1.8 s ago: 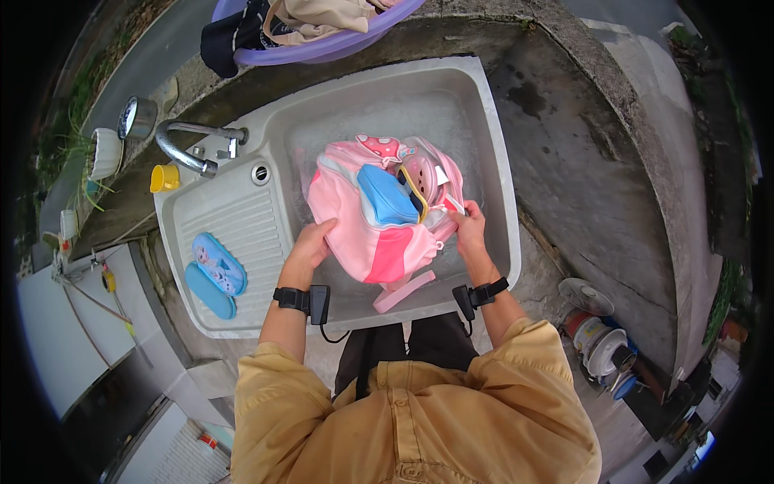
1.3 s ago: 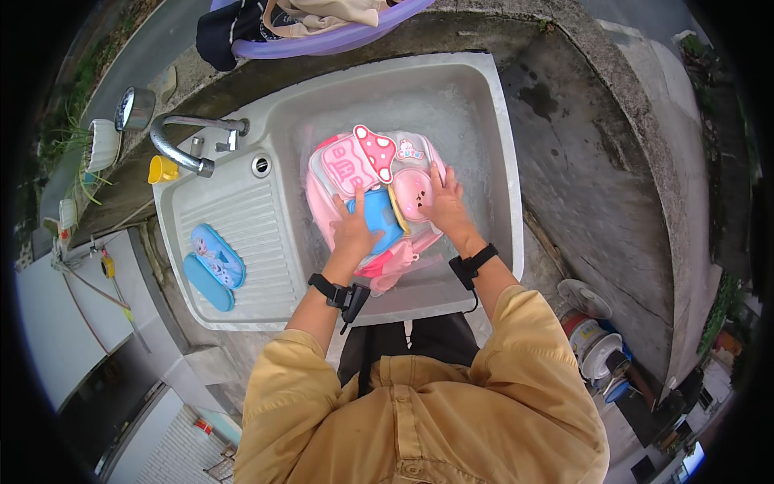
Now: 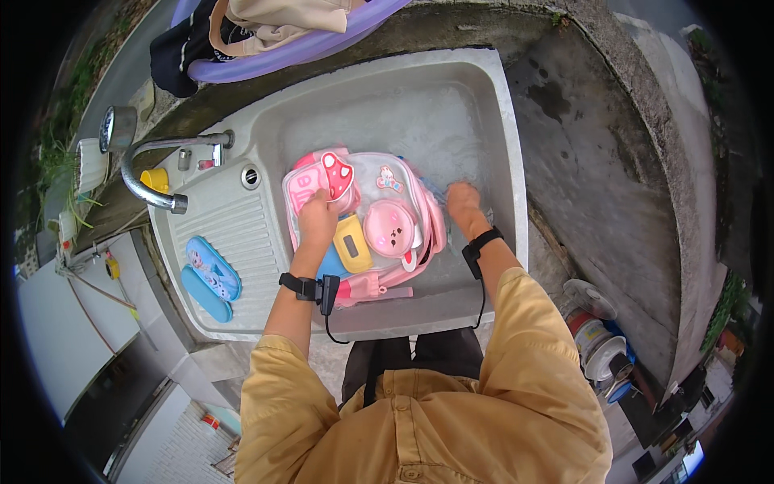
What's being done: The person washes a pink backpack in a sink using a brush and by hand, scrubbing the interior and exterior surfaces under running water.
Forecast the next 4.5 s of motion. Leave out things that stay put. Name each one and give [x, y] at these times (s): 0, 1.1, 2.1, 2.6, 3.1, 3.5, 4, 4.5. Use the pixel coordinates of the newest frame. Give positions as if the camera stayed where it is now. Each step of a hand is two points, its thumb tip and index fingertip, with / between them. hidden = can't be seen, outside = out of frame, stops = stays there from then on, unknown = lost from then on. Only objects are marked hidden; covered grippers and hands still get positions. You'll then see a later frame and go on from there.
pink children's backpack: [363, 224] [348, 230] [343, 245] [363, 243] [367, 239] [363, 239] [369, 239] [368, 235]
blue and pink scrub brush: [437, 194] [437, 194] [412, 191] [410, 188] [408, 184] [335, 223] [325, 202] [333, 227]
left hand: [331, 205]/[325, 203] [304, 240]/[291, 223] [324, 243]/[310, 229] [337, 225]/[317, 225] [326, 220]/[317, 230] [276, 228]/[293, 232] [282, 230]/[302, 231] [303, 231]/[321, 234]
right hand: [450, 199]/[449, 188] [385, 229]/[377, 214] [414, 219]/[411, 208] [443, 214]/[446, 211] [424, 198]/[425, 174] [356, 226]/[360, 219] [335, 220]/[341, 219] [330, 230]/[338, 238]

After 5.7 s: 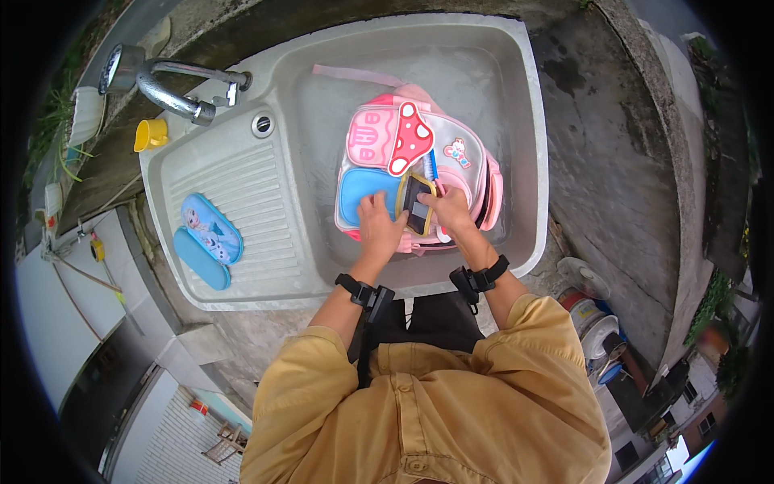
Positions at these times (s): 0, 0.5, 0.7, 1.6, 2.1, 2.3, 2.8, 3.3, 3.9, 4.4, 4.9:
pink children's backpack: [417, 169] [423, 167] [424, 163] [413, 177] [391, 176] [391, 176] [384, 159] [388, 148] [387, 146] [389, 153] [387, 153]
blue and pink scrub brush: [434, 173] [448, 188] [411, 201] [390, 177] [371, 185] [363, 187] [454, 151] [399, 132] [404, 149] [394, 176] [443, 184]
left hand: [398, 215]/[390, 202] [383, 196]/[376, 191] [387, 191]/[380, 187] [358, 205]/[352, 202] [348, 204]/[343, 200] [346, 197]/[341, 193] [402, 195]/[394, 170] [396, 178]/[386, 157] [390, 166]/[382, 167] [382, 164]/[374, 169] [376, 168]/[366, 157]
right hand: [421, 199]/[425, 195] [453, 205]/[465, 213] [415, 215]/[432, 211] [381, 186]/[389, 184] [363, 185]/[367, 190] [373, 197]/[379, 200] [448, 176]/[449, 178] [406, 156]/[399, 159] [407, 152]/[418, 155] [400, 177]/[409, 186] [446, 189]/[455, 196]

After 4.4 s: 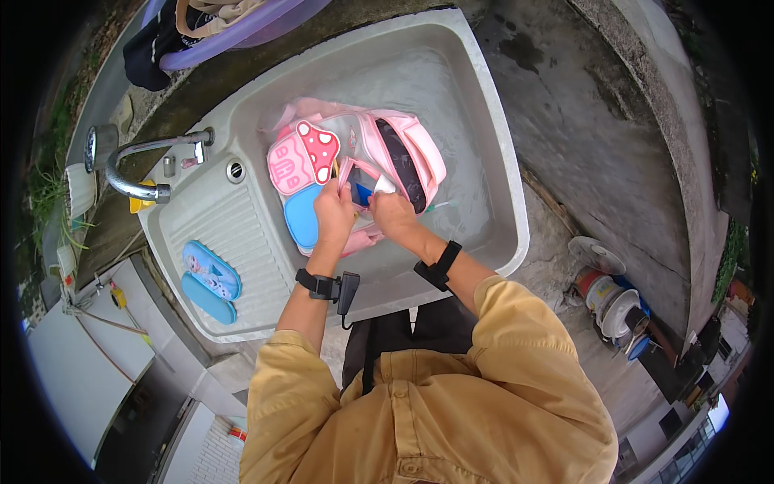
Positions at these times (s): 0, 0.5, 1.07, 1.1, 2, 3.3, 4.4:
pink children's backpack: [353, 175] [352, 176] [365, 167] [366, 167] [357, 178] [338, 164] [348, 174]
blue and pink scrub brush: [364, 196] [410, 197] [382, 154] [383, 154] [374, 196] [346, 233] hidden
left hand: [348, 188]/[342, 193] [344, 193]/[334, 184] [356, 213]/[314, 204] [357, 213]/[315, 204] [321, 208]/[294, 195] [317, 229]/[309, 227] [305, 212]/[291, 211]
right hand: [370, 197]/[381, 203] [412, 201]/[426, 206] [393, 179]/[406, 163] [393, 180]/[407, 164] [386, 219]/[386, 217] [363, 235]/[374, 232] [340, 235]/[346, 243]

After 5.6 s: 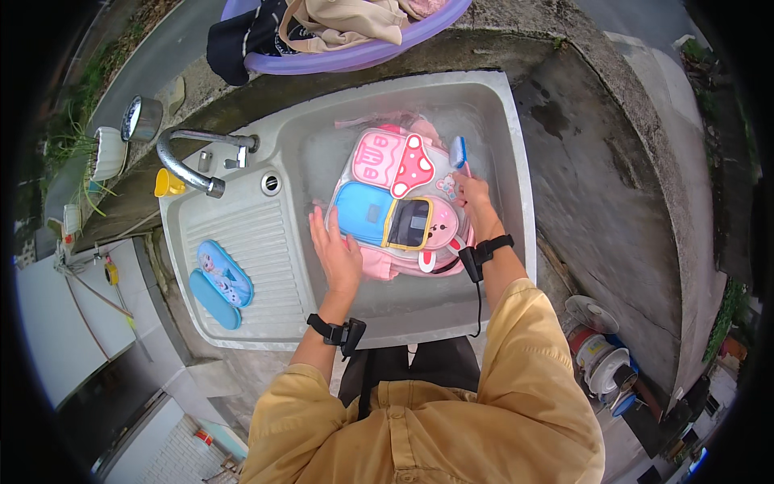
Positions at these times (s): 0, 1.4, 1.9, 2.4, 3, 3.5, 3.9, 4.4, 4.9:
pink children's backpack: [403, 200] [402, 253] [395, 256] [394, 256] [396, 254] [396, 244] [394, 232] [395, 229] [378, 244]
blue and pink scrub brush: [461, 159] [392, 232] [378, 275] [383, 263] [389, 249] [437, 205] [435, 194] [453, 197] [488, 226]
left hand: [344, 233]/[332, 212] [378, 233]/[372, 223] [336, 216]/[326, 207] [339, 236]/[338, 219] [340, 213]/[336, 200] [402, 259]/[377, 220] [401, 243]/[379, 213] [353, 239]/[321, 228] [354, 254]/[348, 244]
right hand: [456, 175]/[458, 176] [403, 239]/[407, 234] [364, 258]/[365, 269] [367, 267]/[368, 274] [406, 259]/[416, 259] [436, 235]/[443, 218] [431, 223]/[438, 214] [445, 222]/[448, 212] [484, 244]/[482, 241]

